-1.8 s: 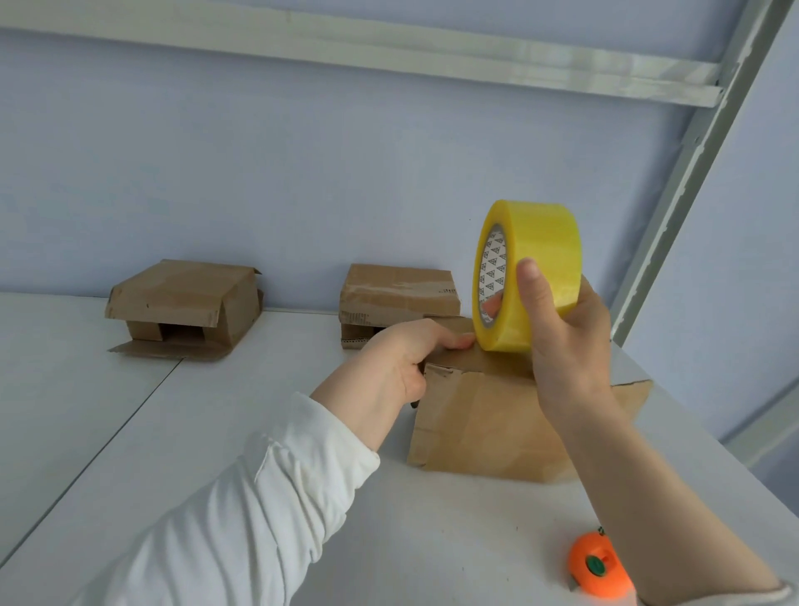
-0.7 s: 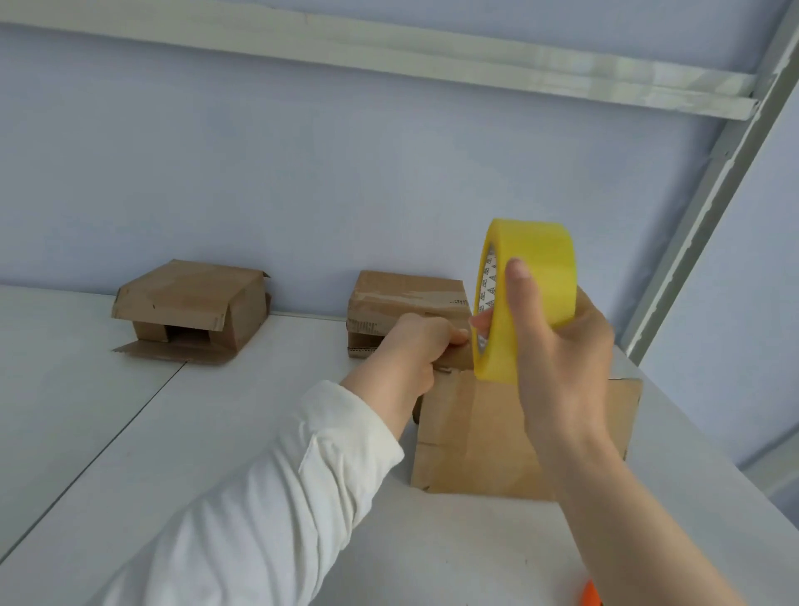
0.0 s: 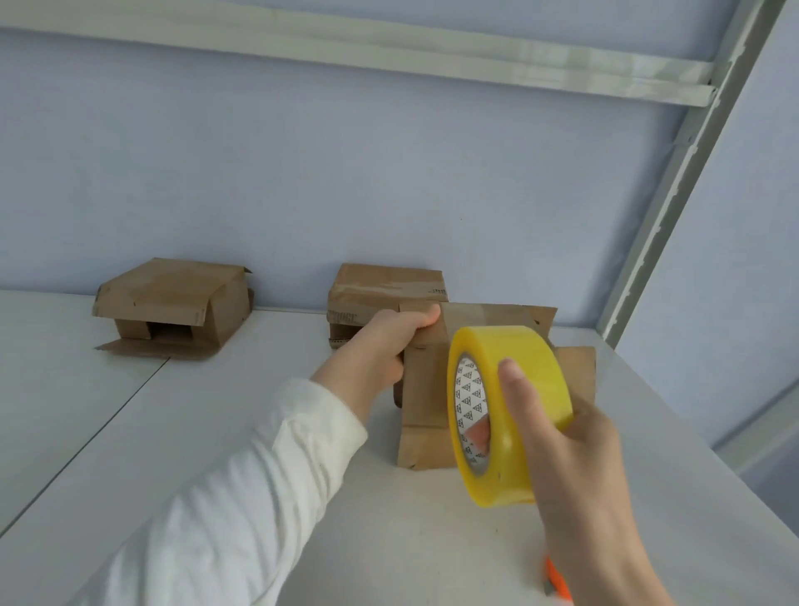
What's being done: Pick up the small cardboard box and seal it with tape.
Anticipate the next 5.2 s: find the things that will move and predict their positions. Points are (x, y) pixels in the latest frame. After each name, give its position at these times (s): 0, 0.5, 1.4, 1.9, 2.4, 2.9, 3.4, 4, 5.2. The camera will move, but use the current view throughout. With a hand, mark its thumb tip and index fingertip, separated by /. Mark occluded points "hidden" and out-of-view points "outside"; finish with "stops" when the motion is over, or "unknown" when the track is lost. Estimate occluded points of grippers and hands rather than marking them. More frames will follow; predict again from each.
small cardboard box: (456, 375) (443, 372) (425, 335) (453, 337) (420, 340) (427, 329) (438, 366) (429, 360) (437, 366)
yellow tape roll: (507, 415) (512, 356) (481, 386) (482, 432) (491, 399) (477, 419) (465, 480) (466, 468) (455, 517)
left hand: (445, 310)/(441, 319) (432, 314)/(441, 314) (400, 296)/(412, 300) (401, 288)/(405, 299) (413, 342)/(419, 345) (406, 335)/(402, 339) (391, 327)/(399, 335) (420, 383)/(413, 369) (394, 335)/(393, 345)
right hand: (505, 359)/(479, 378) (547, 361)/(486, 331) (482, 346)/(457, 374) (473, 373)/(456, 423) (472, 382)/(461, 370) (471, 360)/(453, 406) (467, 405)/(457, 458) (471, 389)/(449, 450) (448, 430)/(441, 489)

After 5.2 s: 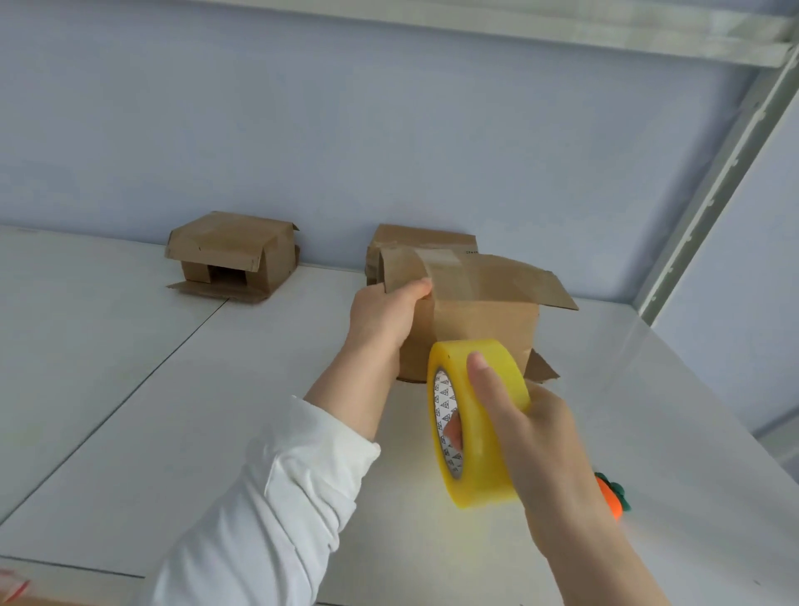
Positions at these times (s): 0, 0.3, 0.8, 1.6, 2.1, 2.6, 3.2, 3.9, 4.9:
small cardboard box: (469, 310) (451, 287) (444, 248) (463, 276) (452, 296) (444, 302) (450, 322) (464, 334) (439, 344)
yellow tape roll: (478, 422) (460, 410) (443, 388) (444, 383) (434, 398) (431, 399) (432, 401) (432, 409) (456, 467)
orange fruit-shaped cutter: (609, 497) (609, 497) (609, 497) (609, 497) (609, 497) (609, 497) (609, 497) (587, 498) (486, 314)
left hand: (432, 279)/(430, 288) (406, 241)/(409, 259) (407, 232)/(420, 242) (408, 244)/(408, 254) (398, 251)/(403, 258) (397, 273)/(393, 282) (399, 296)/(378, 308) (454, 349)/(429, 350) (468, 379)/(482, 388)
right hand: (477, 351)/(468, 401) (463, 328)/(450, 377) (437, 320)/(425, 361) (438, 336)/(426, 383) (436, 351)/(417, 393) (421, 373)/(410, 398) (429, 390)/(409, 379) (575, 482)/(559, 448) (467, 308)/(475, 303)

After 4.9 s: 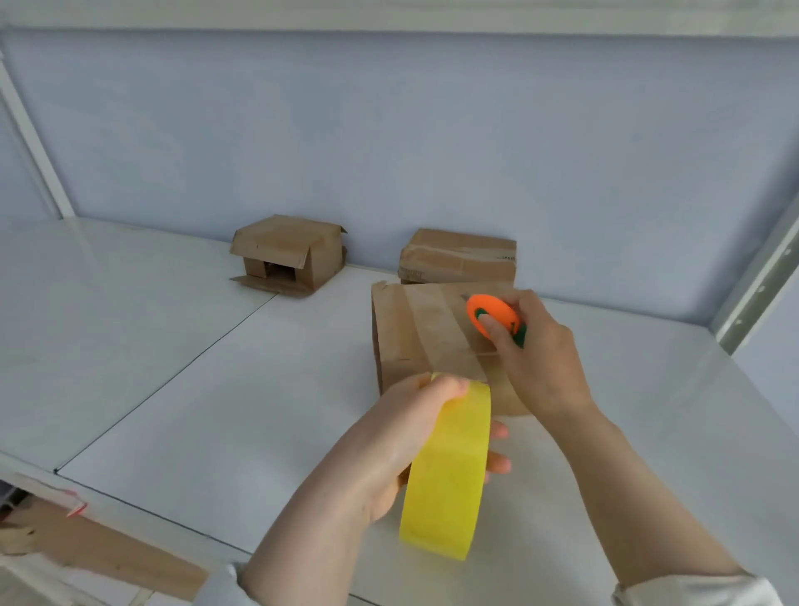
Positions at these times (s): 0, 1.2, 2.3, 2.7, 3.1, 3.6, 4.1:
small cardboard box: (447, 344) (462, 314) (483, 295) (480, 300) (463, 292) (464, 290) (477, 286)
yellow tape roll: (447, 467) (414, 425) (433, 425) (434, 421) (444, 423) stops
orange fruit-shaped cutter: (494, 316) (544, 312) (584, 281) (610, 257) (491, 304) (474, 304) (476, 303)
left hand: (467, 379)/(485, 391) (431, 362)/(442, 358) (463, 341)/(454, 349) (456, 331)/(450, 348) (462, 328)/(438, 335) (456, 329)/(450, 337) (462, 324)/(458, 346)
right hand: (481, 309)/(490, 306) (532, 302)/(524, 305) (571, 271)/(573, 282) (602, 244)/(614, 236) (474, 318)/(466, 294) (462, 312)/(452, 295) (469, 307)/(459, 293)

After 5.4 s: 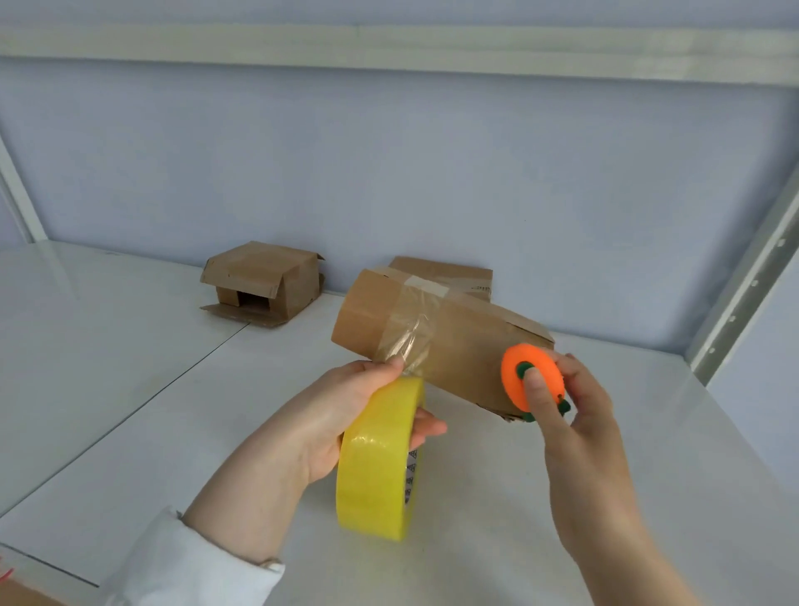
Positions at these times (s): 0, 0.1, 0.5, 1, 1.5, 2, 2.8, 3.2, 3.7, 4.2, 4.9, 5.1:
small cardboard box: (447, 340) (456, 343) (478, 303) (469, 338) (452, 344) (452, 338) (454, 338) (455, 335) (460, 343) (452, 366) stops
yellow tape roll: (380, 457) (392, 462) (412, 448) (409, 460) (414, 463) (414, 470) (415, 466) (414, 467) (412, 468) (409, 478) (280, 491) (188, 453)
orange fruit-shaped cutter: (532, 377) (519, 381) (551, 333) (545, 348) (475, 343) (467, 354) (478, 361) (465, 355) (496, 361) (471, 365) (379, 353) (336, 342)
left hand: (411, 362)/(414, 385) (422, 365)/(426, 391) (446, 352)/(443, 374) (437, 369)/(456, 383) (442, 373)/(459, 387) (443, 376)/(455, 387) (449, 379)/(458, 385) (451, 377)/(458, 385) (443, 381)/(457, 387) (441, 386)/(456, 399) (317, 404)/(344, 410) (242, 368)/(269, 372)
right hand: (511, 367)/(520, 360) (504, 370)/(499, 359) (551, 320)/(556, 302) (540, 335)/(539, 324) (455, 350)/(451, 329) (438, 361)/(428, 345) (454, 367)/(440, 350) (441, 358)/(427, 344) (477, 363)/(462, 356) (451, 367)/(450, 351) (328, 350)/(323, 342) (236, 342)/(233, 332)

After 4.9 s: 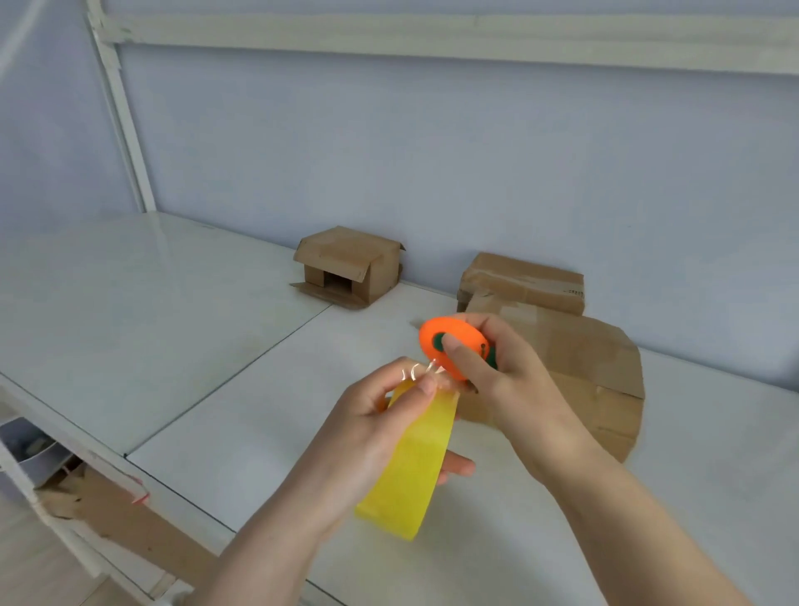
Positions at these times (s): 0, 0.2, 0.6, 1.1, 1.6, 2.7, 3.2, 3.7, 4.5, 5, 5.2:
small cardboard box: (556, 372) (556, 372) (556, 372) (556, 372) (556, 372) (545, 369) (594, 373) (595, 378) (590, 369) (584, 379) (588, 380)
yellow tape roll: (409, 460) (349, 423) (323, 404) (325, 384) (367, 326) stops
orange fruit-shaped cutter: (453, 346) (408, 329) (396, 321) (408, 328) (397, 340) stops
left hand: (445, 382)/(464, 392) (371, 339)/(390, 346) (332, 312)/(346, 320) (317, 317)/(304, 285) (461, 358)/(462, 314) (564, 434)/(572, 338) (612, 395)/(558, 269) (631, 359)/(631, 288) (610, 316)/(561, 326) (608, 327)/(592, 329) (610, 335)/(594, 341)
right hand: (441, 333)/(434, 324) (357, 314)/(353, 305) (311, 304)/(296, 280) (349, 288)/(352, 289) (481, 364)/(508, 338) (574, 457)/(603, 348) (606, 438)/(622, 391) (613, 369)/(651, 278) (648, 324)/(673, 356) (622, 323)/(627, 337) (617, 324)/(600, 320)

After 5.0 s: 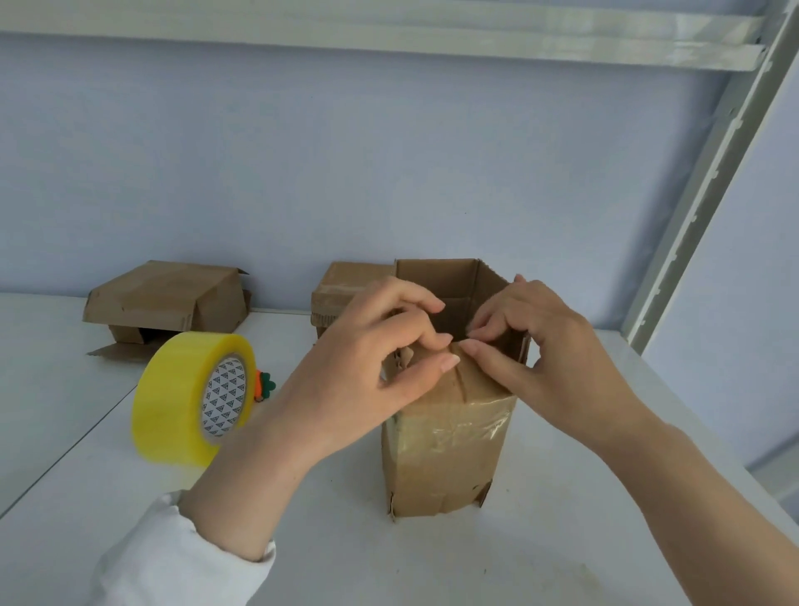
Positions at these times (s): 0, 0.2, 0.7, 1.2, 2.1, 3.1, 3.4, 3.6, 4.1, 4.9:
small cardboard box: (449, 397) (453, 397) (455, 396) (444, 395) (449, 407) (396, 369) (392, 368) (405, 372) (404, 367) (412, 349)
left hand: (452, 351)/(442, 351) (457, 358)/(446, 363) (480, 384)/(459, 379) (468, 371)/(438, 326) (466, 352)/(458, 271) (292, 315)/(335, 317) (291, 336)/(339, 337) (296, 334)/(347, 328) (293, 335)/(347, 330) (322, 315)/(353, 305)
right hand: (467, 339)/(477, 347) (461, 342)/(448, 336) (439, 300)/(426, 251) (436, 317)/(423, 308) (427, 243)/(429, 234) (450, 431)/(496, 289) (440, 393)/(495, 281) (430, 387)/(483, 296) (463, 478)/(536, 274) (503, 340)/(512, 272)

